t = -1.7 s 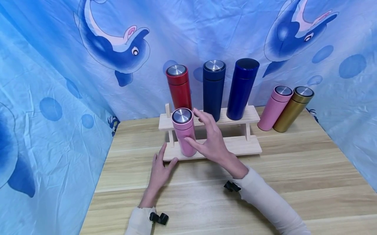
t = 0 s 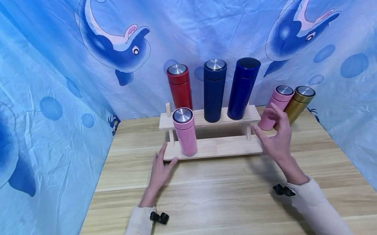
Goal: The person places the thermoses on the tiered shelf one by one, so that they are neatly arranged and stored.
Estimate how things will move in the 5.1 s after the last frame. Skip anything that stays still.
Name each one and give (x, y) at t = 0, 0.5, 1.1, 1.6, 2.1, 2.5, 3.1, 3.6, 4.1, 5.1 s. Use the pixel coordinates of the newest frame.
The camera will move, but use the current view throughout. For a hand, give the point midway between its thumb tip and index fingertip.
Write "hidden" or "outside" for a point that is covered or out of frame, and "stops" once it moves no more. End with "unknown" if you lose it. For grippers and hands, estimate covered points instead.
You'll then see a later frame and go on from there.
gold thermos: (295, 108) (295, 108) (295, 108) (295, 108) (293, 109) (295, 111) (300, 114) (302, 115) (290, 119) (256, 126)
right hand: (261, 114) (288, 106) (305, 99) (302, 97) (301, 98) (305, 100) (312, 103) (316, 105) (302, 109) (263, 115)

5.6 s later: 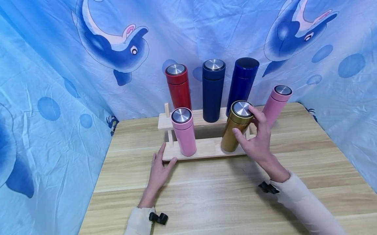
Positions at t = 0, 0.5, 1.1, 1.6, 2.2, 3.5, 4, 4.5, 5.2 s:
gold thermos: (236, 127) (222, 130) (218, 130) stops
right hand: (240, 117) (225, 121) (220, 122) (218, 121) (218, 121) (277, 100) (284, 97) (279, 97) (279, 99)

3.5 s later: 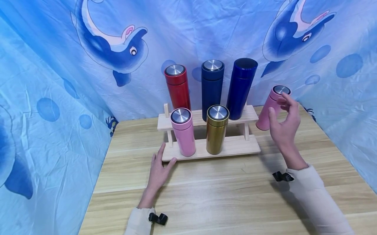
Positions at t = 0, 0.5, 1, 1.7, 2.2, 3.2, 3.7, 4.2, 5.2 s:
pink thermos: (272, 108) (272, 108) (272, 108) (273, 109) (277, 113) (265, 122) (250, 129) (246, 128) (245, 127)
right hand: (276, 100) (282, 97) (278, 97) (278, 99) (285, 105) (274, 115) (257, 122) (253, 121) (255, 120)

